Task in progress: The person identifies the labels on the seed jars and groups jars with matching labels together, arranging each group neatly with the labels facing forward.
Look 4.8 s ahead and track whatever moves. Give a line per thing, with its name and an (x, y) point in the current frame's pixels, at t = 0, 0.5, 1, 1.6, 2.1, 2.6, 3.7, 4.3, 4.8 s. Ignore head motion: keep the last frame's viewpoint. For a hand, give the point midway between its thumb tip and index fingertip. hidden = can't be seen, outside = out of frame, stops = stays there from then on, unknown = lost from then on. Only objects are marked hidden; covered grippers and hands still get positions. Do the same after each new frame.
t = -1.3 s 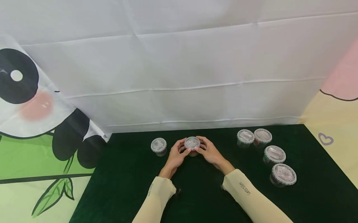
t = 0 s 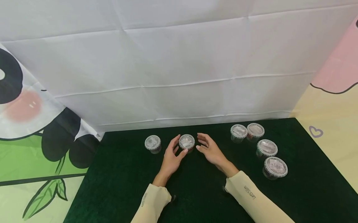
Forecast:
left hand: (179, 141) (178, 143) (188, 148) (204, 154) (213, 157) (219, 159) (237, 162) (245, 164) (254, 166)
right hand: (193, 140) (202, 142) (210, 145) (222, 151) (231, 151) (241, 150) (272, 154) (275, 162) (272, 166)

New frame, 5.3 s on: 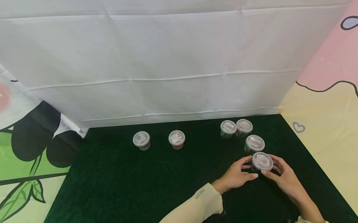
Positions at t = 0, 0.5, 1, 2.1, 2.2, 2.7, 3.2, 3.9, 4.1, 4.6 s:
seed jar with purple label: (262, 163) (259, 164) (248, 165) (218, 160) (216, 160) (211, 161) (207, 163) (203, 162) stops
left hand: (249, 164) (245, 164) (235, 161) (209, 155) (207, 155) (202, 156) (198, 154) (193, 154) stops
right hand: (259, 162) (256, 163) (244, 161) (218, 156) (216, 155) (210, 154) (207, 153) (202, 153) stops

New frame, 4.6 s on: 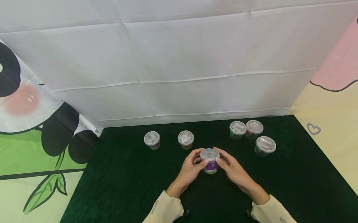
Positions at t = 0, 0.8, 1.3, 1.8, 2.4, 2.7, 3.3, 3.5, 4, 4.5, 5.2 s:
seed jar with purple label: (210, 161) (209, 160) (206, 160) (205, 162) (206, 162) (204, 163) (193, 164) (188, 163) (177, 159) (172, 150) (169, 142)
left hand: (201, 153) (199, 152) (197, 152) (197, 154) (196, 153) (194, 154) (184, 156) (179, 157) (168, 155) (163, 148) (160, 141)
right hand: (210, 152) (210, 151) (208, 152) (205, 153) (205, 152) (203, 153) (193, 155) (187, 156) (176, 153) (169, 147) (166, 140)

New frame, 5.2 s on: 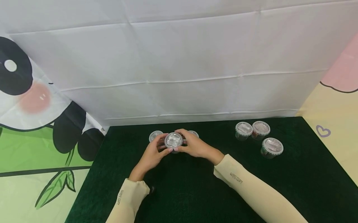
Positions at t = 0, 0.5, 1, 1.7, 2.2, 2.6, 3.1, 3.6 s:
right hand: (171, 139) (170, 138) (169, 137) (168, 137) (169, 137) (168, 136) (168, 136) (176, 134)

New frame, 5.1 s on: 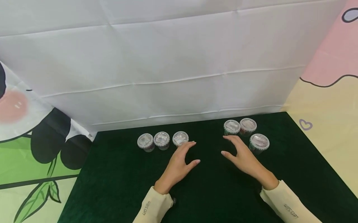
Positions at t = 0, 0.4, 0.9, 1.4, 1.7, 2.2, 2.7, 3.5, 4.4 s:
left hand: (192, 151) (202, 153) (210, 155) (220, 157) (227, 159) (234, 157) (238, 152) (248, 148) (243, 149)
right hand: (218, 144) (229, 146) (241, 147) (256, 146) (261, 146) (264, 147) (263, 145) (259, 142) (253, 144)

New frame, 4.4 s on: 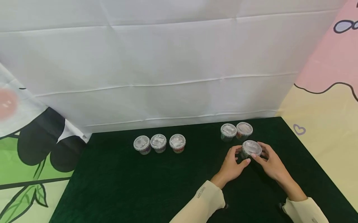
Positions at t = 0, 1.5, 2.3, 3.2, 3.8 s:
seed jar with teal label: (251, 151) (219, 160) (209, 161) (200, 164) (196, 167)
left hand: (240, 152) (212, 155) (199, 155) (190, 157) (186, 160)
right hand: (249, 148) (219, 153) (209, 153) (199, 156) (194, 160)

